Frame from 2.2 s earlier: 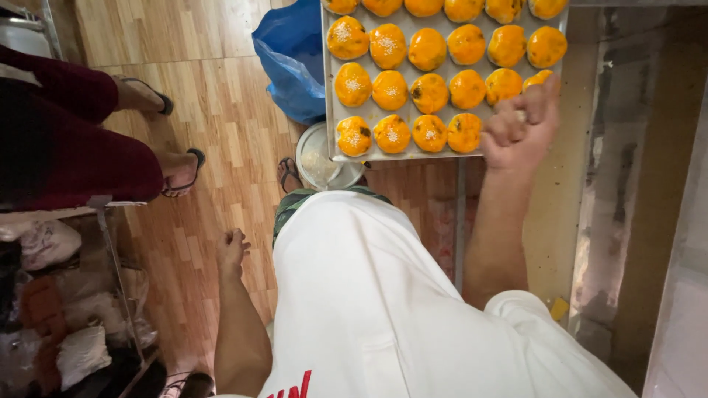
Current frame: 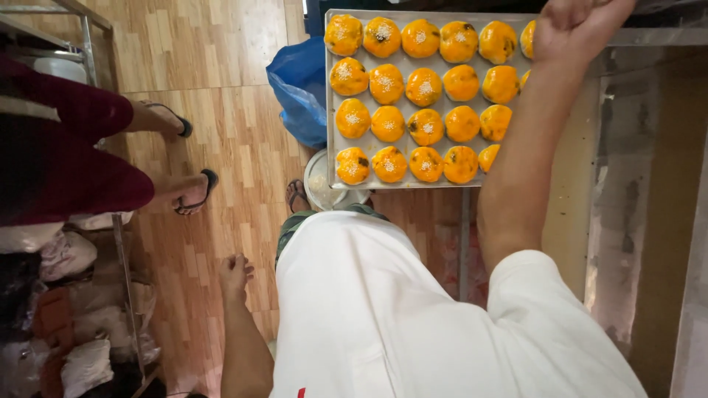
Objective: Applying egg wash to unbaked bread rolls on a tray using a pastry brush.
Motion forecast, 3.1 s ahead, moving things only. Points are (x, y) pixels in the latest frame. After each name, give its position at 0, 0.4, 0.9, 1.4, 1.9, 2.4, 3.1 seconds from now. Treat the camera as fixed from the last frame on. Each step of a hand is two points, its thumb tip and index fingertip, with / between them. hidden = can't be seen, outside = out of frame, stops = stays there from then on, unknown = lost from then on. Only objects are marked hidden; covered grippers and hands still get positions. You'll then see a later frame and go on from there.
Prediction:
left hand: (240, 252)/(244, 255) (246, 248)/(249, 251) (250, 250)/(255, 255) (252, 251)/(254, 255) (252, 250)/(253, 253) (254, 251)/(257, 256) (259, 246)/(262, 251)

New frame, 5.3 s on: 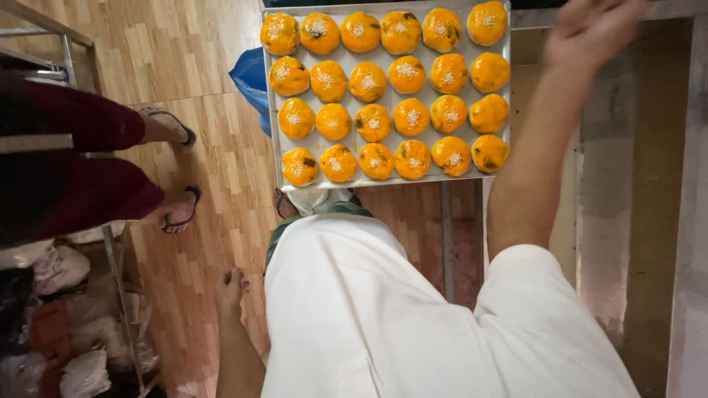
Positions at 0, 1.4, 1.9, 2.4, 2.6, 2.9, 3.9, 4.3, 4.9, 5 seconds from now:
left hand: (235, 265)/(241, 269) (248, 268)/(254, 270) (249, 293)/(250, 293) (229, 302)/(231, 301) (221, 319)/(226, 319) (214, 380)/(220, 383) (210, 320)/(216, 325) (237, 290)/(241, 296) (322, 131)/(353, 122) (344, 143)/(350, 82)
right hand: outside/(591, 21) (603, 123)/(577, 150) (481, 184)/(484, 200) (326, 221)/(345, 243) (319, 218)/(335, 236) (321, 188)/(324, 187) (417, 200)/(408, 220) outside (449, 119)/(488, 101) (436, 112)/(463, 99)

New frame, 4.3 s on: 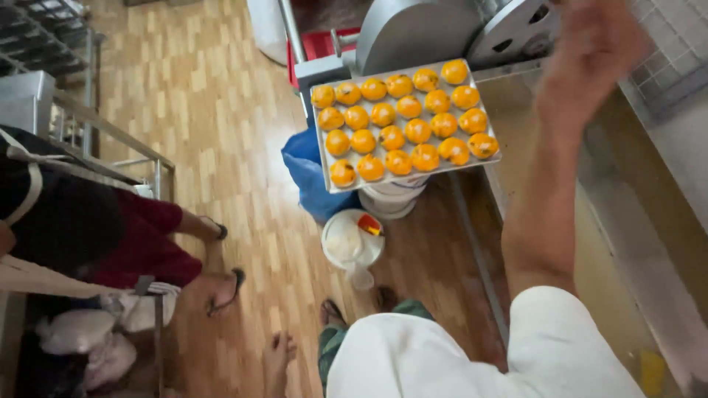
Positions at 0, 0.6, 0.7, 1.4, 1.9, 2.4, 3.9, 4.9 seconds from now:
left hand: (288, 334)/(291, 341) (354, 134)/(374, 128) (370, 102)/(368, 79) (306, 279)/(311, 282) (448, 277)/(443, 265) (488, 271)/(489, 279) (486, 282)/(477, 283) (488, 284)/(480, 279)
right hand: (556, 42)/(539, 30) (434, 113)/(452, 92) (429, 130)/(444, 113) (540, 185)/(516, 192) (567, 195)/(523, 164) (575, 213)/(531, 184) (562, 206)/(519, 181) (530, 190)/(493, 178)

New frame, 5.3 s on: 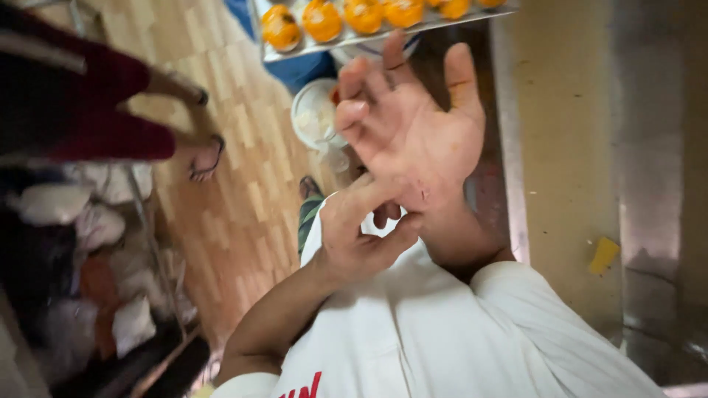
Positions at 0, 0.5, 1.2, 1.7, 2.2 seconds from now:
metal baking tray of glazed bread rolls: (376, 13) (376, 13) (376, 13) outside outside
left hand: (416, 212)/(406, 192) (359, 222)/(322, 203) (302, 188)/(300, 202) (338, 85)/(342, 86) (331, 54)/(318, 38)
right hand: (458, 52)/(398, 39) (323, 77)/(263, 95) outside (519, 10)/outside (476, 79)/(469, 66)

